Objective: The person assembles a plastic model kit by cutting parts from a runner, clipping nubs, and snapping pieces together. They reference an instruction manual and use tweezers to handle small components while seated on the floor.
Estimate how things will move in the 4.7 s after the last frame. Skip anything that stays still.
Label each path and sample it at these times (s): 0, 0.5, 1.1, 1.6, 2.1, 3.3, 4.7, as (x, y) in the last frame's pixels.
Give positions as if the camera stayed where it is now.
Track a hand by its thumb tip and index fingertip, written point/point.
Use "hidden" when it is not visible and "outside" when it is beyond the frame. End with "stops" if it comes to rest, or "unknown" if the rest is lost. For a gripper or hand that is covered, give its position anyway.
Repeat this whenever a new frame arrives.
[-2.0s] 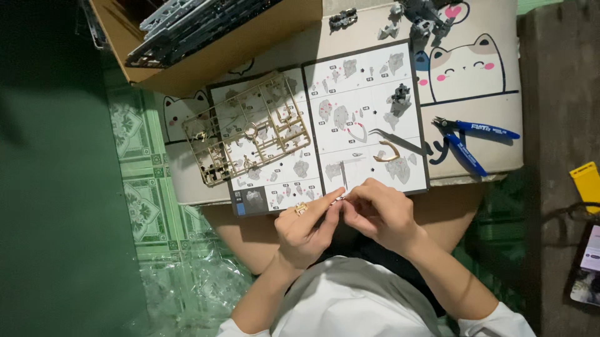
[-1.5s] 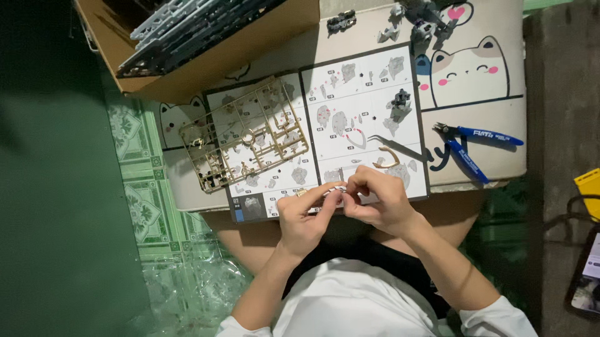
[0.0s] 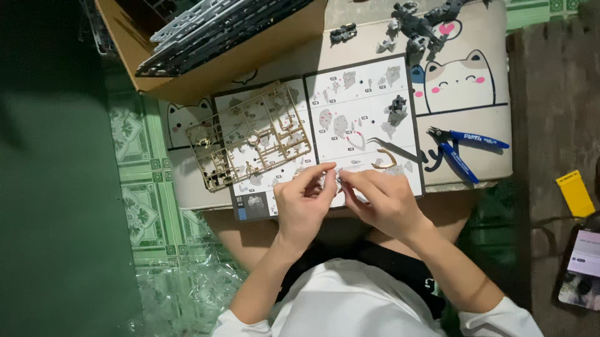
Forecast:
white and grey model armor piece: (337, 178) (337, 189) (340, 204) (337, 206) (349, 192) (342, 144) (301, 150)
left hand: (331, 175)/(333, 164) (331, 188)/(332, 181) (345, 216)/(345, 189) (339, 223)/(346, 188) (345, 207)/(357, 185) (345, 137)/(361, 125) (299, 155)/(310, 134)
right hand: (344, 186)/(339, 177) (339, 200)/(343, 194) (348, 203)/(345, 196) (351, 215)/(346, 215) (346, 210)/(342, 203) (348, 157)/(344, 151) (369, 176)/(358, 165)

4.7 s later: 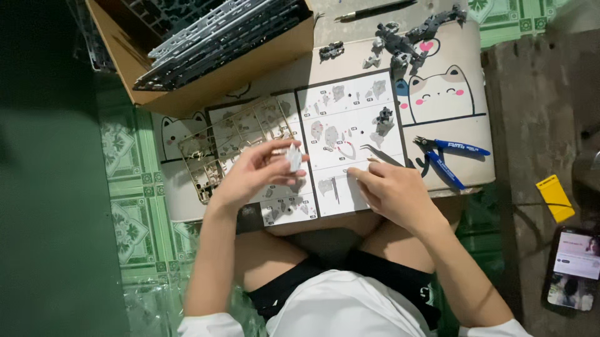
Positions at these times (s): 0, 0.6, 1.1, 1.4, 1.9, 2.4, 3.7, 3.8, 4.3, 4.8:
white and grey model armor piece: (293, 158) (305, 195) (309, 224) (317, 233) (340, 252) (334, 247) (308, 249) (308, 249) (312, 269) (316, 275)
curved metal tweezers: (382, 155) (382, 155) (382, 155) (382, 155) (382, 155) (382, 155) hidden hidden (343, 274) (341, 273)
left hand: (292, 163)/(302, 143) (298, 207)/(307, 181) (302, 238)/(310, 205) (321, 254)/(318, 217) (347, 264)/(332, 241) (337, 256)/(329, 227) (304, 268)/(317, 228) (305, 269)/(317, 231) (313, 289)/(319, 251) (321, 295)/(325, 255)
right hand: (360, 183)/(349, 172) (370, 167)/(372, 151) (394, 165)/(395, 149) (374, 204)/(367, 194) (367, 252)/(350, 237) (359, 249)/(342, 235) (405, 143)/(398, 135) (398, 162)/(390, 161) (353, 282)/(350, 265) (349, 278)/(344, 265)

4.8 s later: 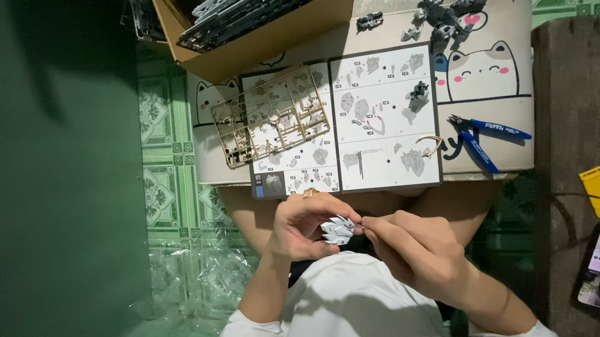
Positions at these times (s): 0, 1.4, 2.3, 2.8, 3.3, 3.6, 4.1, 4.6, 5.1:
white and grey model armor piece: (337, 230) (341, 234) (340, 210) (349, 208) (350, 229) (352, 236) (331, 219) (341, 214) (349, 223)
curved metal tweezers: (363, 226) (365, 229) (360, 206) (377, 209) (376, 230) (376, 235) (390, 230) (369, 227) (376, 228)
left hand: (340, 249)/(348, 212) (348, 252)/(351, 216) (347, 226)/(346, 194) (351, 226)/(348, 195) (357, 248)/(358, 210) (359, 253)/(359, 222) (333, 240)/(336, 206) (335, 207)/(341, 210) (341, 218)/(351, 209)
right hand: (370, 233)/(367, 220) (375, 235)/(375, 220) (375, 209)/(369, 196) (386, 215)/(383, 200) (388, 236)/(384, 218) (395, 241)/(387, 222) (400, 234)/(393, 216) (377, 234)/(372, 219) (385, 233)/(388, 219)

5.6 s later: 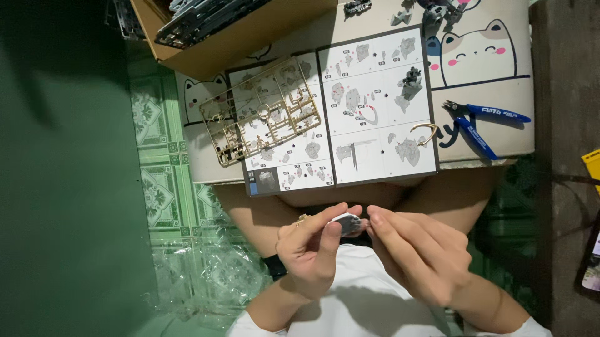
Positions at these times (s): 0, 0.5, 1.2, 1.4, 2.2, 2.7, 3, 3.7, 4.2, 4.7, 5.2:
white and grey model armor piece: (346, 224) (347, 239) (342, 227) (342, 227) (344, 209) (344, 225) (347, 223) (347, 238) (343, 261) stops
curved metal tweezers: (366, 224) hidden hidden hidden hidden (390, 226) (379, 223) (377, 238) (374, 269) (367, 273) (361, 272)
left hand: (337, 224)/(346, 209) (372, 253)/(357, 212) (353, 221)/(353, 203) (352, 222)/(354, 205) (357, 212)/(356, 192) (366, 241)/(359, 208) (369, 245)/(364, 203) (364, 265)/(366, 220) (348, 292)/(367, 248) (351, 295)/(364, 258) (355, 287)/(361, 260)
right hand: (372, 229)/(374, 214) (372, 222)/(372, 211) (361, 208)/(350, 208) (359, 205)/(348, 214) (366, 198)/(356, 202) (384, 223)/(369, 222) (389, 223)/(376, 230) (387, 238)/(382, 248) (388, 276)/(385, 280) (370, 279)/(376, 273) (365, 276)/(374, 267)

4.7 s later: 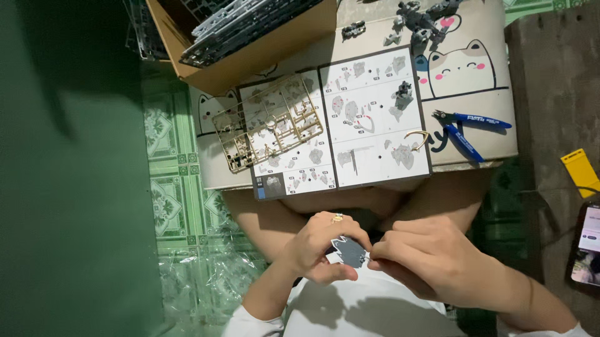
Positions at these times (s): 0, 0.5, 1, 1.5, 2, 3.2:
white and grey model armor piece: (349, 252) (346, 249) (344, 260) (348, 252) (348, 237) (346, 200)
curved metal tweezers: (368, 256) (363, 257) (364, 263) (365, 254) (362, 248) (378, 213)
left hand: (355, 276)/(366, 247) (358, 269)/(363, 249) (366, 280)/(360, 252) (363, 278)/(366, 241) (366, 255)/(357, 240) (364, 210)/(360, 202)
right hand: (371, 262)/(376, 256) (367, 259)/(374, 252) (370, 268)/(369, 264) (371, 259)/(372, 255) (371, 254)/(374, 245) (385, 219)/(378, 219)

